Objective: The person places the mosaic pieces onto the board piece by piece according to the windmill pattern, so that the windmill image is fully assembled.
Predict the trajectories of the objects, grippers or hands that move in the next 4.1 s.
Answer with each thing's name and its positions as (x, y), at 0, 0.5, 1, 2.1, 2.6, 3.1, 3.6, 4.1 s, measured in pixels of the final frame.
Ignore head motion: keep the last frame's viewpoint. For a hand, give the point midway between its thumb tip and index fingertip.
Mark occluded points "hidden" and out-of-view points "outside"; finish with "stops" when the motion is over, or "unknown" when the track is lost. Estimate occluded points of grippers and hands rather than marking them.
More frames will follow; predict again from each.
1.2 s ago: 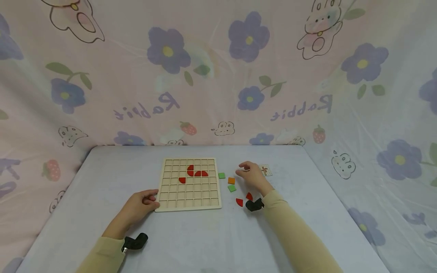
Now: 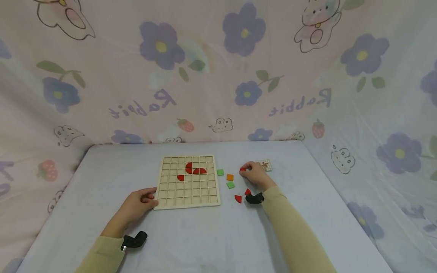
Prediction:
red quarter-circle mosaic piece: (243, 169) (242, 169) (240, 170) (189, 174) (187, 177) stops
right hand: (243, 172) (244, 173) (242, 172) (189, 178) stops

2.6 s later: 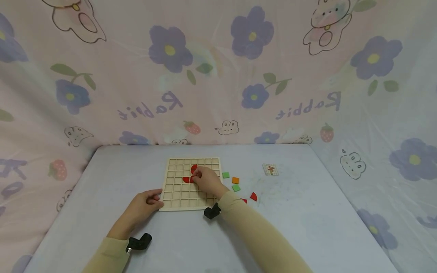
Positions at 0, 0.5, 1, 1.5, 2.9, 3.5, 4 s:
right hand: (194, 179) (193, 179) (192, 180) (192, 179) (251, 190) (255, 198) (255, 198)

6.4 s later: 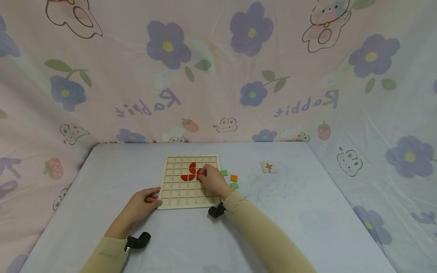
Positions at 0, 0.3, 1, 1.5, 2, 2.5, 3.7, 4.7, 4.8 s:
red quarter-circle mosaic piece: (243, 199) (243, 199) (243, 199) (243, 199) (243, 199) (243, 199) (243, 198) (211, 185) (207, 183)
right hand: (201, 177) (200, 177) (200, 178) (209, 171) (231, 179) (241, 195) (244, 202) (213, 185) (209, 185)

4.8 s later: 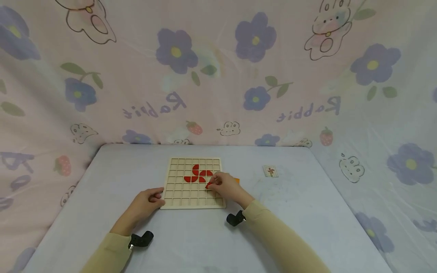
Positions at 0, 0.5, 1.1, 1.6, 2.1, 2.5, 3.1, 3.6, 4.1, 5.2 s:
right hand: (211, 187) (202, 186) (201, 186) (201, 187) (202, 185) (204, 184) (205, 182) (228, 179) (238, 188) (238, 190)

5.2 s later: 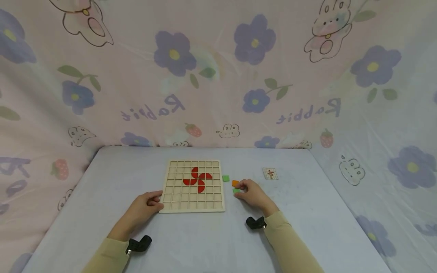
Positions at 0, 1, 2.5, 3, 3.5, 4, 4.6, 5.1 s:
green square mosaic piece: (236, 191) (236, 192) (192, 189) stops
right hand: (237, 193) (239, 192) (194, 189) (194, 189) (194, 188) (218, 178) (240, 179) (239, 183)

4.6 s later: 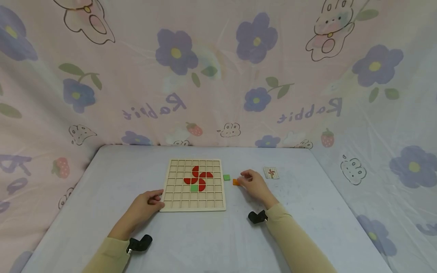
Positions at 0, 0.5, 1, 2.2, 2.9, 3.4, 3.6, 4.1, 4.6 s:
orange square mosaic piece: (236, 182) (236, 182) (236, 182) (214, 185) (194, 195) stops
right hand: (241, 178) (240, 182) (239, 183) (217, 185) (197, 195) (196, 195) (196, 196) (199, 193) (223, 176)

